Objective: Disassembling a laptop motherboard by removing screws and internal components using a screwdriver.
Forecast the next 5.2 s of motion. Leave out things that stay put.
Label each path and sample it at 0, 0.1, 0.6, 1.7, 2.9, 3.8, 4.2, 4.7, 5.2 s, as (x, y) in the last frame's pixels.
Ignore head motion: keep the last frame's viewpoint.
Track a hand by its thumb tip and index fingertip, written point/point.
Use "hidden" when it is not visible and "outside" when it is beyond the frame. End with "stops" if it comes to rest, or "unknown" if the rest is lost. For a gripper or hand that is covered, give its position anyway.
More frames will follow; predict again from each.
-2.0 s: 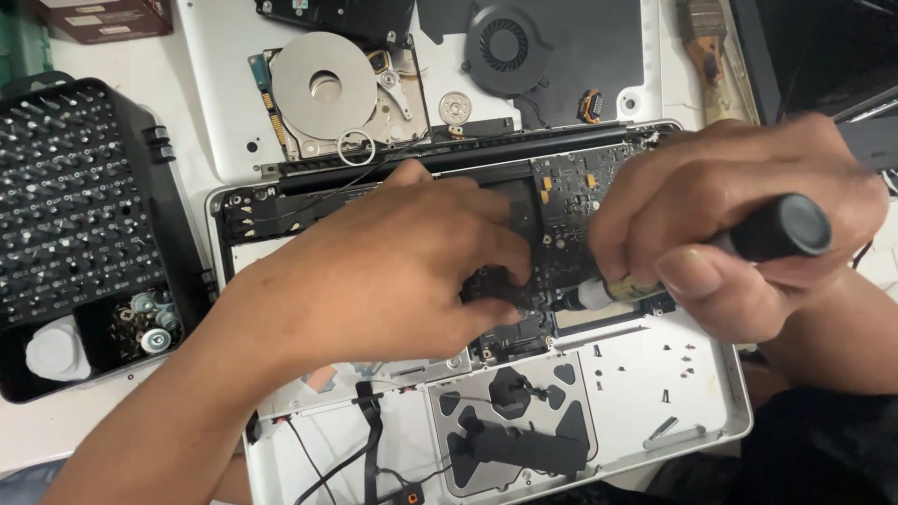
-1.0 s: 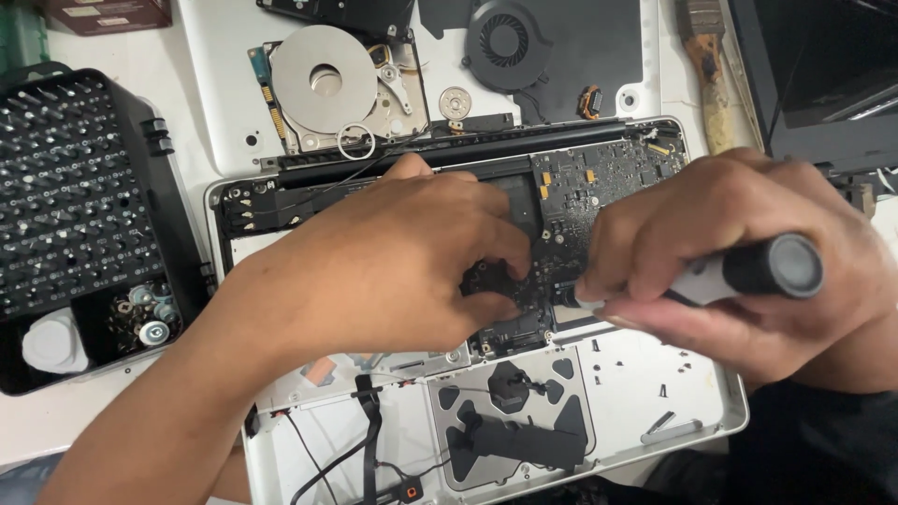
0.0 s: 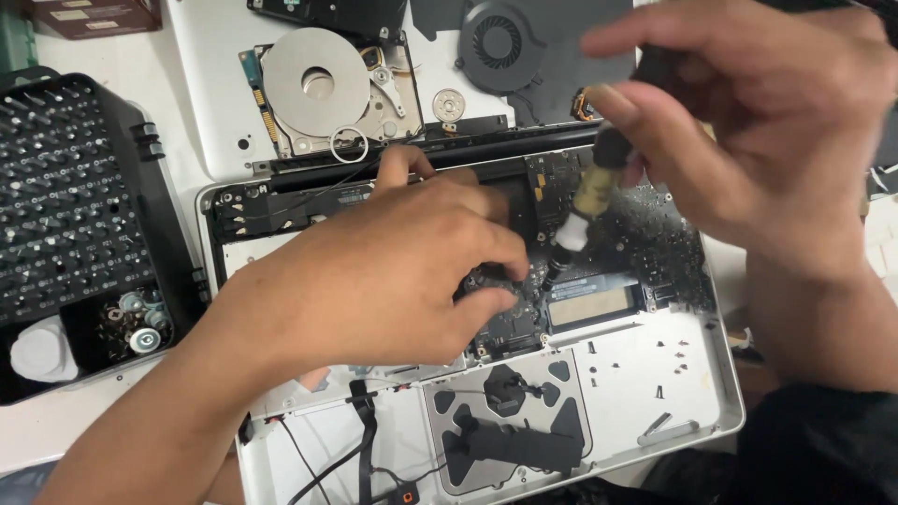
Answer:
black and grey precision screwdriver: (606, 163) (590, 149) (629, 213) (642, 275) (643, 289) (645, 291) (644, 286) (646, 277) (639, 281)
left hand: (514, 304)/(513, 291) (515, 301)/(518, 294) (514, 305)/(523, 296) (661, 351)/(629, 282) (639, 336)/(600, 291) (626, 349)/(650, 316) (622, 339)/(606, 306) (624, 343)/(596, 320) (657, 350)/(599, 291)
right hand: (590, 85)/(594, 45) (556, 68)/(574, 46) (638, 192)/(663, 87) (684, 264)/(751, 262) (698, 288)/(747, 279) (701, 298)/(757, 285) (712, 288)/(763, 267) (709, 270)/(777, 257) (688, 264)/(763, 252)

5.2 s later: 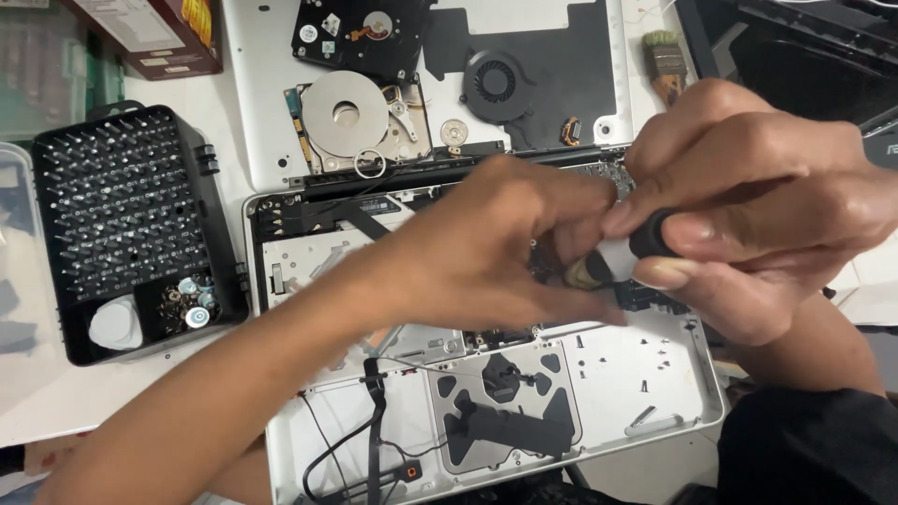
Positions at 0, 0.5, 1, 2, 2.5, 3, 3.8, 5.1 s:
black and grey precision screwdriver: (602, 264) (610, 254) (604, 256) (601, 254) (604, 257) (607, 257) (603, 261) (616, 233)
left hand: (621, 322)/(572, 272) (590, 312)/(629, 241) (600, 312)/(589, 291) (602, 310)/(594, 295) (596, 313)/(620, 285) (591, 313)/(571, 298) (591, 319)/(596, 298) (520, 279)/(568, 263)
right hand: (640, 250)/(687, 234) (646, 240)/(700, 227) (651, 243)/(697, 224) (645, 237)/(705, 227) (648, 233)/(714, 224) (654, 238)/(707, 225) (653, 244)/(718, 222) (672, 194)/(723, 175)

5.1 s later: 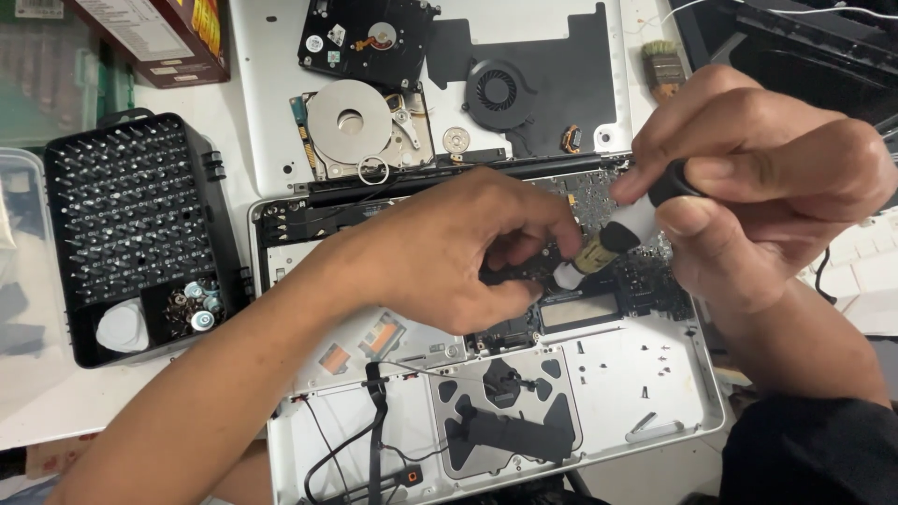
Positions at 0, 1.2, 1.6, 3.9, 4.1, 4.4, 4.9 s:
black and grey precision screwdriver: (616, 238) (641, 188) (658, 98) hidden hidden hidden (707, 197)
left hand: (522, 283)/(569, 268) (501, 276)/(541, 292) (509, 273)/(517, 304) (556, 455)/(574, 469) (554, 447)/(573, 457) (539, 427)/(552, 440) (546, 281)/(531, 245)
right hand: (670, 200)/(720, 182) (726, 104)/(744, 115) outside/(738, 20) unknown

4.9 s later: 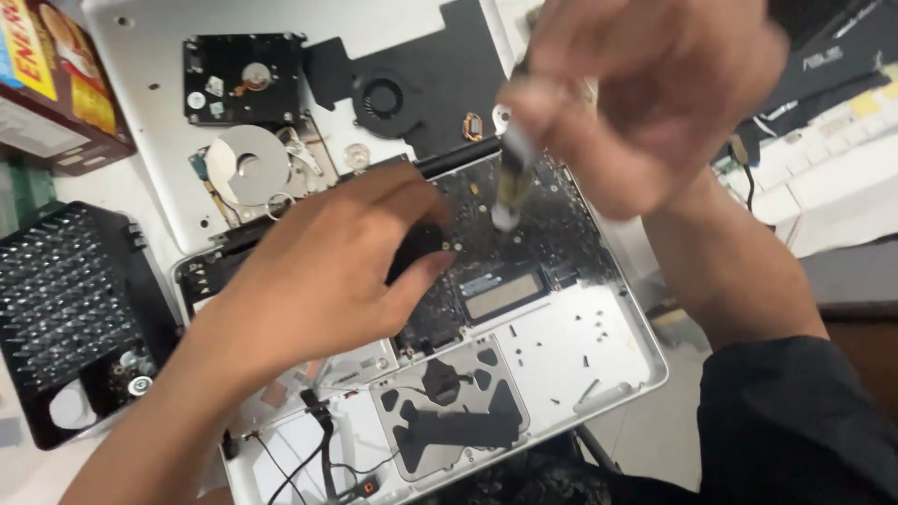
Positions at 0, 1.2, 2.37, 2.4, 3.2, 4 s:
black and grey precision screwdriver: (519, 157) (474, 256) (474, 270) (471, 272) (459, 278) (454, 278)
left hand: (448, 264)/(435, 232) (444, 306)/(463, 308) (444, 310)/(465, 309) (443, 310)/(464, 309) (489, 315)/(440, 317) (457, 324)/(460, 306)
right hand: (512, 103)/(556, 124) (508, 220)/(530, 201) (515, 245)/(529, 227) (514, 250)/(524, 227) (469, 273)/(514, 253) (475, 275)/(512, 239)

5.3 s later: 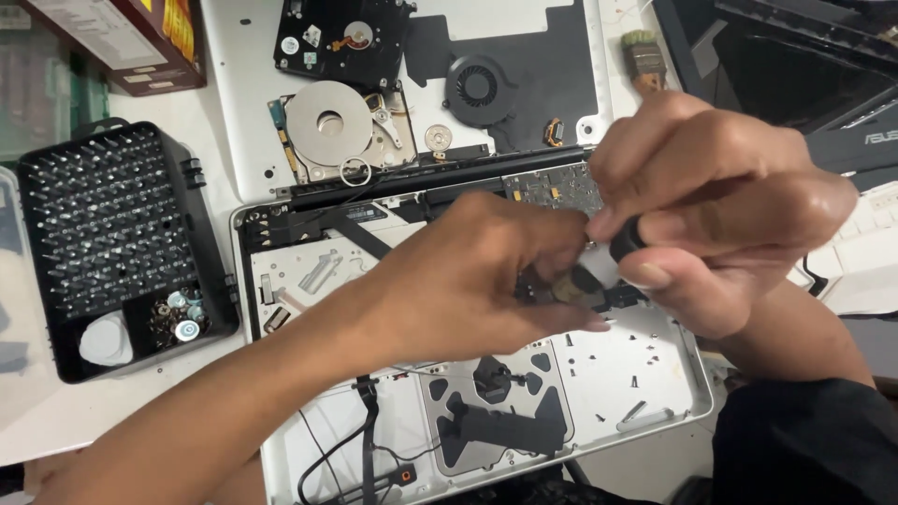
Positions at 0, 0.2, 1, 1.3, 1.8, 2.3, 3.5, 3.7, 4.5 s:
black and grey precision screwdriver: (585, 276) (594, 266) (587, 283) (593, 284) (596, 287) (594, 288) (592, 290) (591, 291) (597, 224)
left hand: (602, 323)/(554, 300) (605, 345)/(587, 266) (608, 356)/(557, 295) (603, 344)/(588, 312) (602, 355)/(564, 289) (588, 339)/(583, 314) (579, 341)/(535, 319) (569, 345)/(583, 291) (540, 306)/(540, 300)
right hand: (635, 250)/(675, 230) (621, 242)/(665, 233) (632, 266)/(670, 252) (635, 264)/(673, 255) (648, 295)/(693, 259) (659, 281)/(705, 248) (664, 289)/(709, 253) (661, 286)/(710, 250) (666, 134)/(704, 150)

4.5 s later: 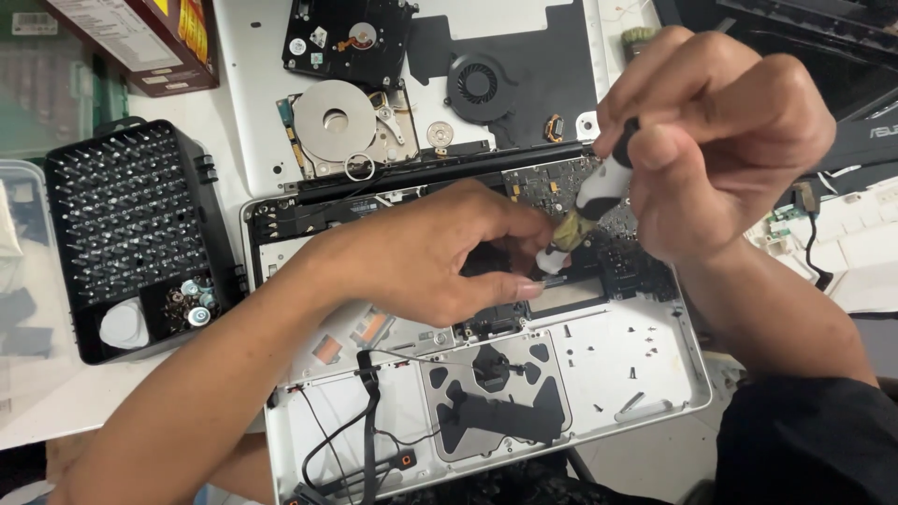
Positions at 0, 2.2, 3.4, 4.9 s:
black and grey precision screwdriver: (588, 210) (763, 237) (749, 236) (742, 234)
left hand: (537, 293)/(539, 288) (543, 284)/(549, 258) (540, 317)/(563, 277) (728, 286)/(758, 241)
right hand: (650, 121)/(689, 138) outside/(833, 176) outside/(815, 246) (796, 171)/(837, 213)

